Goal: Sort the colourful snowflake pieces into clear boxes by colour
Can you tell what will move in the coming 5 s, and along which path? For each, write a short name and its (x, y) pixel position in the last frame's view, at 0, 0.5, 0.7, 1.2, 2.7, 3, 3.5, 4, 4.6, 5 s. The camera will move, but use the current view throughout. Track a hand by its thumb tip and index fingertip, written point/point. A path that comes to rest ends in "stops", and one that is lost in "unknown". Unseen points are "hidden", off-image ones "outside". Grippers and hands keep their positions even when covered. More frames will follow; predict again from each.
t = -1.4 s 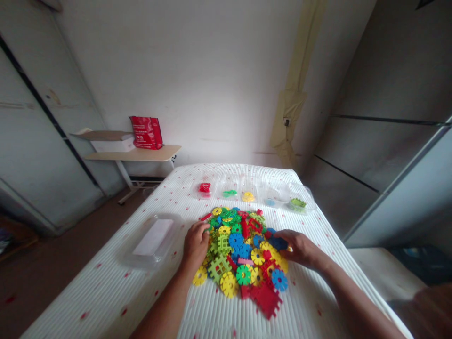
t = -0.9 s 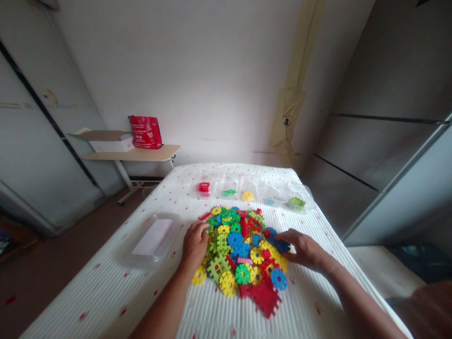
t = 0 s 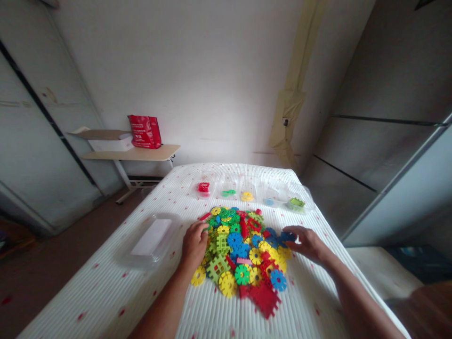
blue snowflake piece: (287, 237) (286, 229) (285, 208) (269, 200) stops
yellow snowflake piece: hidden hidden hidden hidden (255, 223) (229, 216) (222, 218) (222, 218) hidden hidden
left hand: (204, 231)/(209, 227) (204, 231)/(209, 227) (204, 231)/(209, 227) (204, 231)/(209, 227) (201, 228)/(208, 225) (201, 228)/(207, 222) (213, 226)/(214, 217) (220, 222)/(220, 217) (215, 214)/(215, 208) (215, 215)/(216, 209)
right hand: (289, 241)/(283, 233) (287, 233)/(283, 228) (283, 212)/(281, 206) (276, 189)/(275, 188) (255, 228)/(254, 224) (227, 220)/(226, 212) (269, 222)/(268, 225) (270, 226)/(267, 228) stops

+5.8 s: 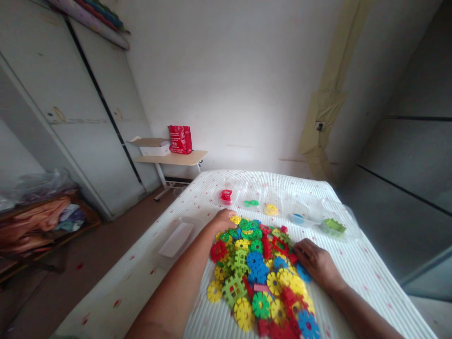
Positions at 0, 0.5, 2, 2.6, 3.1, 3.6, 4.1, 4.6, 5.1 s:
yellow snowflake piece: (235, 219) (233, 218) (270, 208) stops
flat red piece: (226, 226) (226, 226) (226, 226) (226, 226) (226, 226) (227, 224) (220, 247) (220, 247) (226, 191)
left hand: (234, 228)/(238, 218) (233, 225)/(234, 221) (225, 240)/(228, 235) (223, 243)/(229, 238) (218, 236)/(226, 230) (223, 226)/(225, 226) (214, 252)/(219, 246) (214, 257)/(221, 244) (224, 194)/(225, 189)
right hand: (295, 250)/(294, 252) (296, 250)/(294, 253) (299, 245)/(298, 251) (288, 227)/(287, 222) (285, 232)/(285, 233) (286, 231)/(285, 233) stops

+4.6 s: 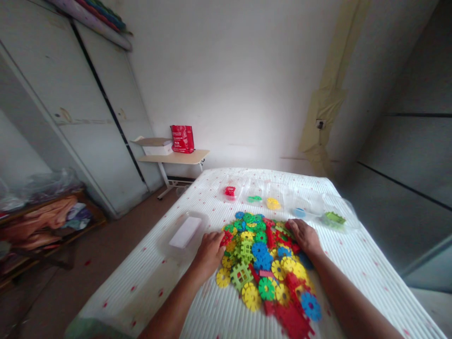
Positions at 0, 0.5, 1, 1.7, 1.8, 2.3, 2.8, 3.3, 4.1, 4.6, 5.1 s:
flat red piece: (226, 238) (230, 187) (230, 191) stops
left hand: (221, 247)/(226, 236) (228, 189)/(229, 185) (231, 220)/(239, 216) (232, 228)/(240, 224) (229, 227)/(239, 223) (238, 224)/(242, 218) (240, 226)/(242, 225) (252, 241)/(256, 241) (243, 229)/(247, 231) (245, 240)/(247, 243) (253, 258)/(254, 244)
right hand: (291, 222)/(288, 226) (291, 221)/(287, 225) (292, 221)/(289, 227) (267, 224)/(261, 222) (265, 226)/(257, 222) (308, 234)/(304, 233) stops

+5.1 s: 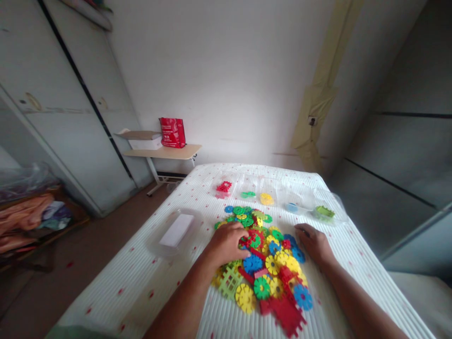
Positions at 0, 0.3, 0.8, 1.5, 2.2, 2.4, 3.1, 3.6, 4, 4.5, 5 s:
red snowflake piece: (244, 242) (242, 236) (224, 194) (225, 184) stops
lime green gear piece: hidden hidden hidden hidden (245, 220) (248, 220) (261, 225) (262, 223) (261, 221) (300, 230) (306, 235)
left hand: (247, 254)/(248, 240) (243, 237)/(242, 241) (224, 194)/(223, 195) (247, 212)/(251, 211) (236, 217)/(246, 219) (235, 215)/(241, 219) (251, 224)/(263, 224) (223, 228)/(233, 226) stops
right hand: (299, 231)/(294, 229) (299, 231)/(294, 230) (298, 231)/(294, 230) (299, 231)/(294, 230) (298, 231)/(293, 230) (299, 231)/(294, 230) (299, 231)/(294, 230) (290, 225)/(286, 225) (260, 226)/(260, 215) (301, 235)/(297, 222) (271, 232)/(264, 230)

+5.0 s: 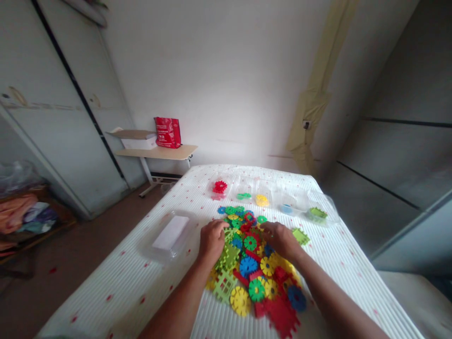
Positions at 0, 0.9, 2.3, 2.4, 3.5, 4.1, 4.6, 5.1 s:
lime green gear piece: (300, 236) (299, 235) (320, 196) (315, 205) stops
lime green square piece: hidden (231, 255) (231, 255) (231, 255) (218, 259) (219, 258) (241, 244) (282, 223)
left hand: (220, 230)/(230, 228) (219, 229)/(228, 227) (218, 227)/(225, 226) (218, 228)/(225, 225) (212, 222)/(217, 221) (208, 222)/(212, 220) (209, 221)/(212, 219) (212, 220)/(212, 219)
right hand: (266, 234)/(260, 231) (311, 232)/(307, 234) (319, 201)/(320, 191) (319, 198)/(321, 190) (236, 270)/(220, 252) (224, 273)/(212, 251) (243, 256)/(234, 233) unknown

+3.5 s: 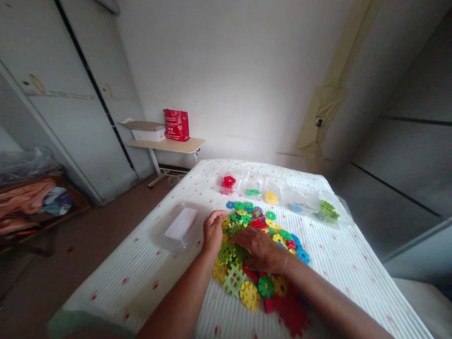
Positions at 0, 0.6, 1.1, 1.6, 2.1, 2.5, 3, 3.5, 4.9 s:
lime green square piece: (228, 252) (229, 251) (252, 239) (294, 221) (329, 206) stops
lime green lattice piece: hidden hidden (237, 232) (237, 232) (237, 232) (237, 232) (237, 231) (246, 224) (287, 214)
right hand: (246, 264)/(230, 246) (234, 267)/(223, 244) (253, 251)/(244, 228) unknown

